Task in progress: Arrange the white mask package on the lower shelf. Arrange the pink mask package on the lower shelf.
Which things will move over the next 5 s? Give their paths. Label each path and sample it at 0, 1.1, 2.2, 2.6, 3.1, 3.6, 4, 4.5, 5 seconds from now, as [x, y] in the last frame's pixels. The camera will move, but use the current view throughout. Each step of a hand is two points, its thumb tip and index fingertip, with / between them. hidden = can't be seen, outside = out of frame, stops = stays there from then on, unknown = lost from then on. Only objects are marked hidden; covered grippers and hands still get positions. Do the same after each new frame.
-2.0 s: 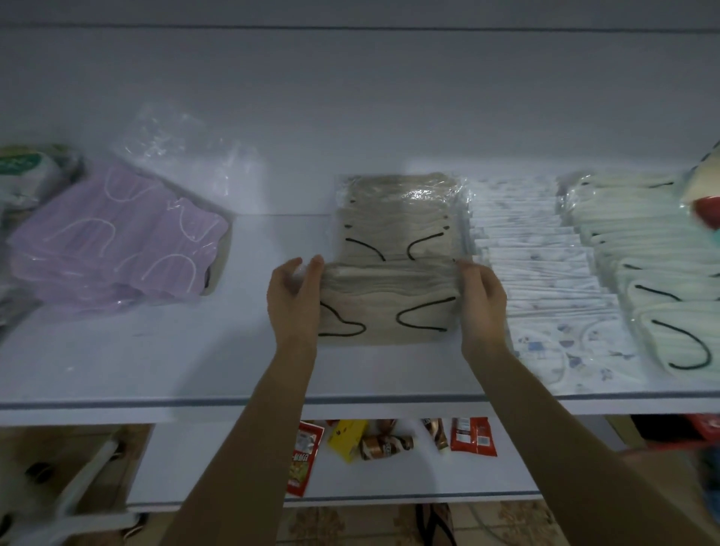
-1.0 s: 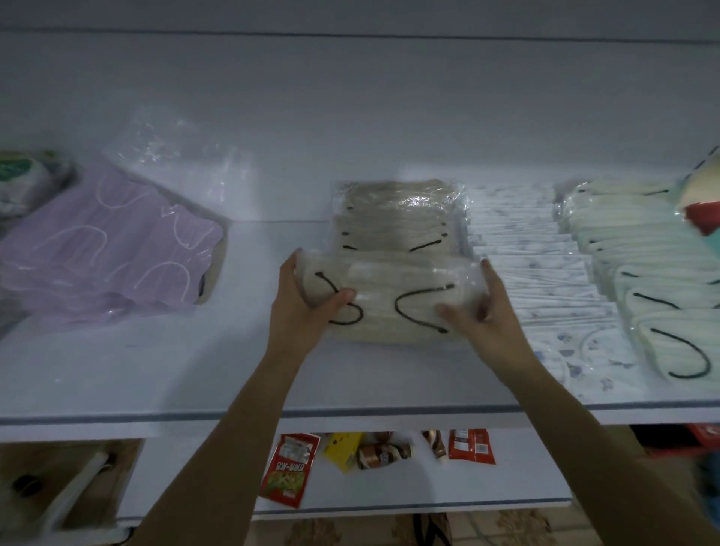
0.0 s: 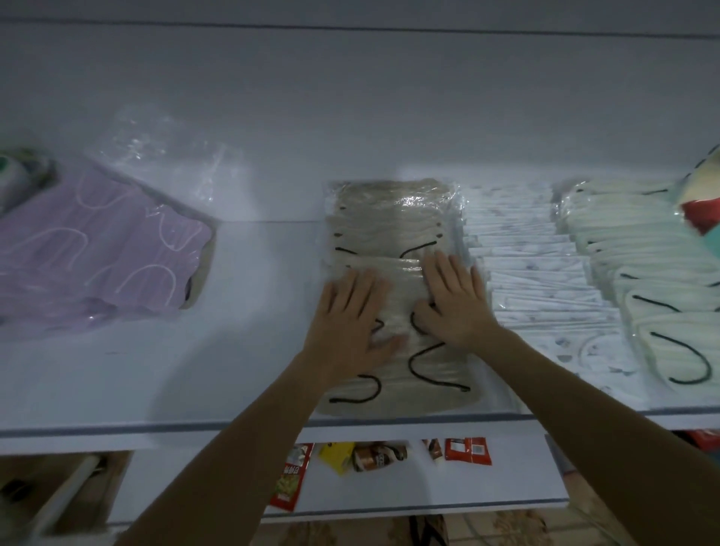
left hand: [404, 333]/[375, 291] [396, 330]/[392, 288] [388, 322]/[374, 289] [380, 370]/[371, 317] [380, 316]/[353, 285] [394, 291]/[374, 250] [357, 272]/[325, 238] [378, 326]/[330, 264] [331, 298]/[298, 250]
right hand: [420, 306]/[424, 252] [418, 253]/[404, 230] [391, 335]/[389, 272] [423, 347]/[405, 294] [420, 332]/[417, 269] [421, 330]/[415, 272] [420, 327]/[429, 270] [404, 339]/[418, 310] [385, 310]/[396, 258]

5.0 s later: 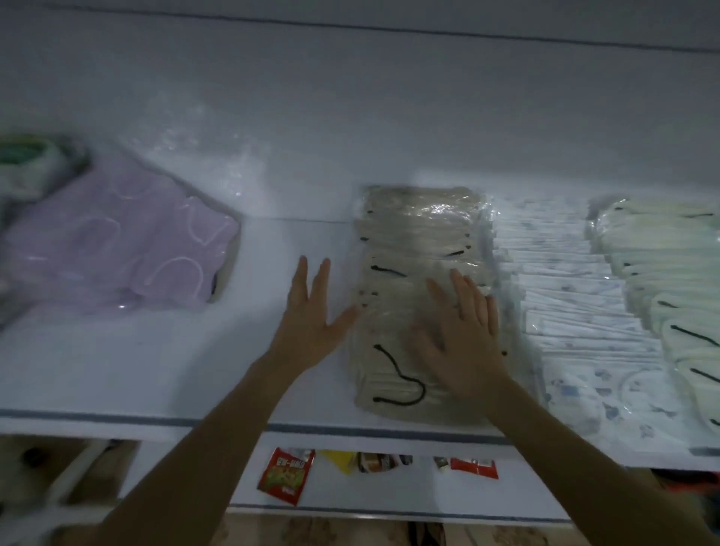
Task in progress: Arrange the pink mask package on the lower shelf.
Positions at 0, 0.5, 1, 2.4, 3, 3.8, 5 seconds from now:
stack of beige wrapped masks: [422, 343] [418, 313] stops
single beige wrapped mask: [225, 274] [214, 272] [204, 292] [417, 374] [374, 356] stops
stack of pink wrapped masks: [126, 225] [126, 225] [126, 225] [118, 226] [133, 222] [126, 219] [192, 227]
left hand: [358, 305]/[326, 254] [146, 300]/[157, 264] [117, 294]/[93, 229] [137, 320]/[127, 295] [85, 258]/[100, 236] [104, 269]/[90, 211] [156, 259]/[111, 209]
right hand: [415, 323]/[426, 269] [212, 279]/[230, 256] [231, 314]/[249, 307] [384, 419]/[419, 384] [156, 298]/[196, 275] [125, 244]/[145, 222] [180, 234]/[184, 202]

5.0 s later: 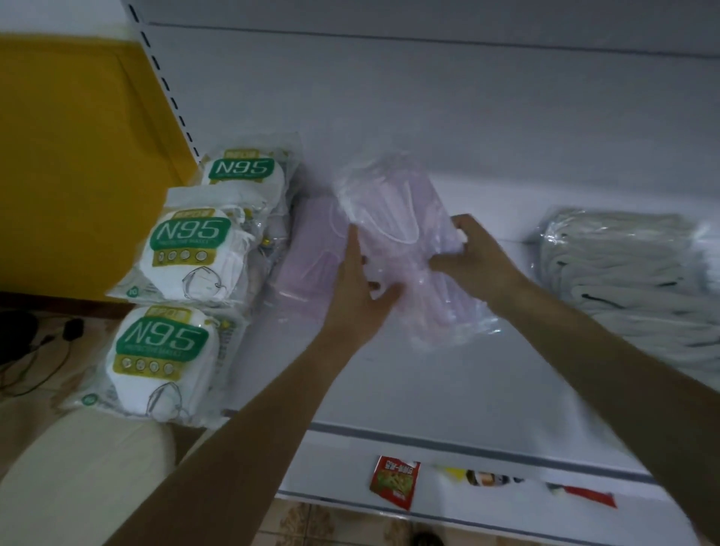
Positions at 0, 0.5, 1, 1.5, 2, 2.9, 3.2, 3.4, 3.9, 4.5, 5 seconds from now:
stack of pink wrapped masks: [411, 248] [484, 329] [487, 315] [498, 232] [479, 239] [473, 258] [473, 261] [479, 251] stops
stack of pink wrapped masks: [309, 253] [309, 253] [309, 253] [309, 253] [309, 253] [309, 253] [309, 253] [314, 254] [326, 250] [405, 309] [427, 361]
left hand: [405, 282]/[354, 229] [427, 324]/[408, 242] [436, 327]/[393, 260] [436, 235]/[427, 169] [431, 243]/[439, 192] [482, 276]/[461, 235] [457, 261]/[438, 242] [377, 237]/[368, 202] [326, 290]/[324, 281] [404, 348]/[408, 318] [370, 363]/[397, 277]
right hand: [428, 258]/[439, 228] [523, 342]/[521, 280] [535, 323]/[548, 312] [544, 243]/[590, 201] [516, 252]/[549, 199] [478, 266]/[492, 230] [480, 262]/[493, 227] [418, 263]/[429, 236] [333, 286]/[372, 263] [443, 340]/[452, 274] [487, 383]/[477, 315]

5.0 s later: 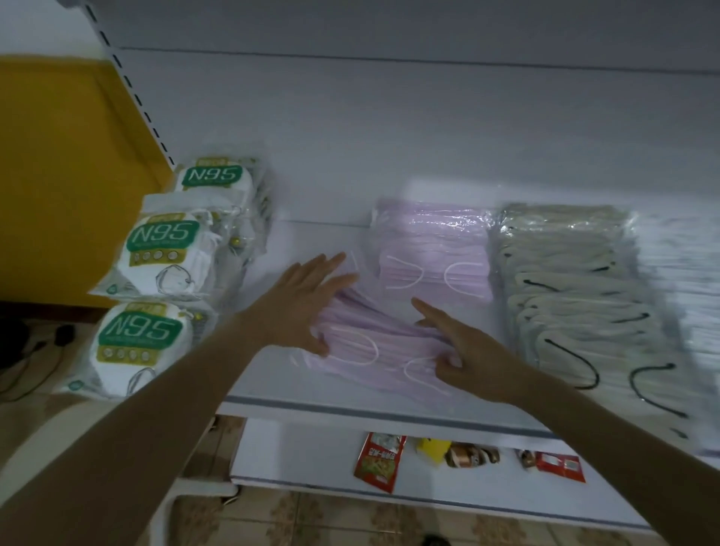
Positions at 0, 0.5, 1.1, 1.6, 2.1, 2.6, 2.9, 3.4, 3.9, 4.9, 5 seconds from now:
stack of pink wrapped masks: [380, 343] [390, 329] [430, 321] [428, 329] [436, 333] [436, 333] [436, 333] [436, 333] [436, 333] [432, 321] [433, 320]
single pink wrapped mask: hidden [346, 273] [346, 273] [346, 273] [341, 279] [266, 302] [292, 314] [275, 366] [342, 385] [443, 385] [446, 377]
left hand: [330, 347]/[353, 269] [335, 322]/[304, 259] [383, 320]/[347, 254] [416, 340]/[406, 309] [389, 339]/[372, 311] [277, 339]/[272, 324] [299, 365]/[286, 357] [253, 410]/[276, 378] [276, 430]/[316, 399] [426, 424]/[426, 379] [426, 404]/[425, 370]
right hand: [429, 358]/[413, 299] [447, 331]/[472, 295] [476, 317]/[508, 271] [434, 337]/[445, 292] [348, 272]/[357, 230] [290, 310]/[273, 270] [392, 360]/[410, 329] [408, 357]/[419, 305] [400, 336]/[392, 335] [470, 323]/[472, 281] [469, 299]/[461, 268]

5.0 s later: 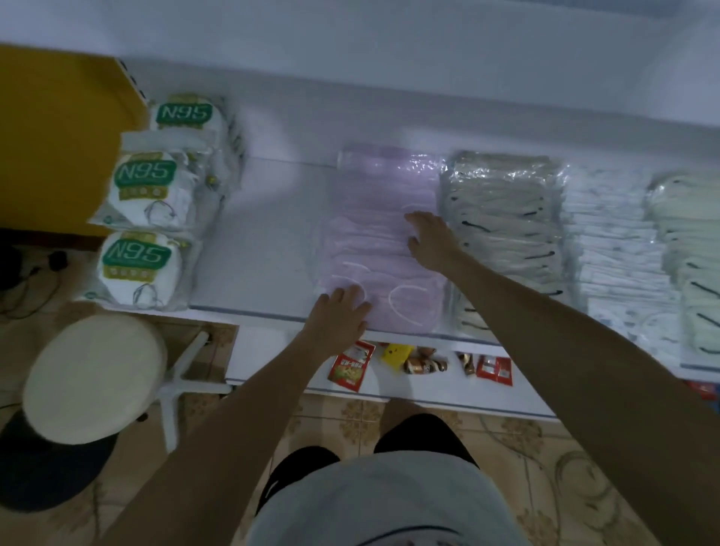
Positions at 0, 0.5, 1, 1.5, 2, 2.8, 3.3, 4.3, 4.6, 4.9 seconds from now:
left hand: [367, 315]/[371, 292] [368, 310]/[370, 298] [389, 295]/[387, 270] [392, 308]/[382, 285] [393, 309]/[392, 271] [380, 269]/[373, 246] [373, 308]/[345, 252] [351, 225]/[321, 203] [347, 213]/[320, 189] [349, 206]/[326, 188]
right hand: [411, 236]/[408, 210] [401, 206]/[402, 213] [400, 215]/[395, 201] [397, 221]/[381, 201] [381, 204]/[378, 188] [377, 243]/[375, 205] [399, 290]/[409, 260] [408, 250]/[427, 218] [413, 230]/[433, 195] [412, 228]/[425, 193]

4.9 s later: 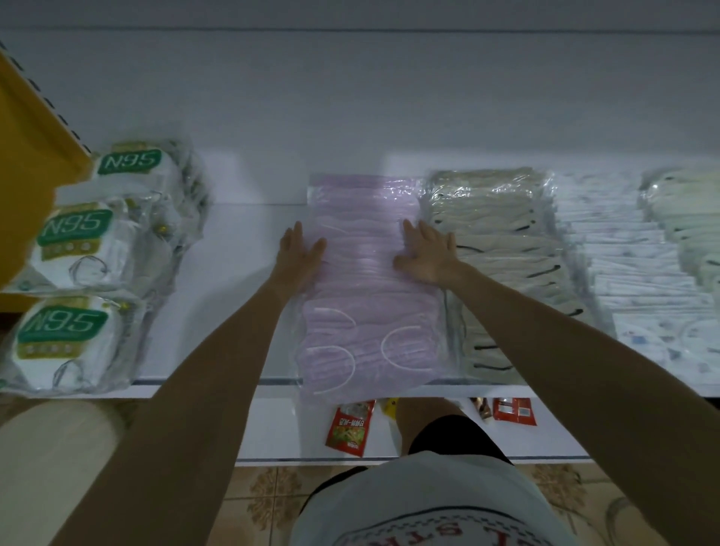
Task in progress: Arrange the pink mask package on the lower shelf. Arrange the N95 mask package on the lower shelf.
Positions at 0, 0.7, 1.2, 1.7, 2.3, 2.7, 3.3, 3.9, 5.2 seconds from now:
N95 mask package: [62, 341] [62, 341] [62, 341] [62, 341] [62, 341] [62, 341] [72, 338] [143, 355] [273, 214]
left hand: [322, 241]/[296, 225] [337, 368]/[339, 332] [350, 349]/[335, 301] [352, 334]/[331, 310] [355, 336]/[332, 306] [201, 398]/[191, 331] [12, 341]/outside [86, 402]/[68, 361] [241, 227]/[232, 210]
right hand: [395, 257]/[405, 218] [396, 356]/[406, 336] [396, 346]/[409, 292] [408, 285]/[419, 254] [407, 295]/[420, 253] [273, 390]/[296, 321] [95, 382]/[148, 319] [125, 383]/[160, 359] [282, 230]/[302, 208]

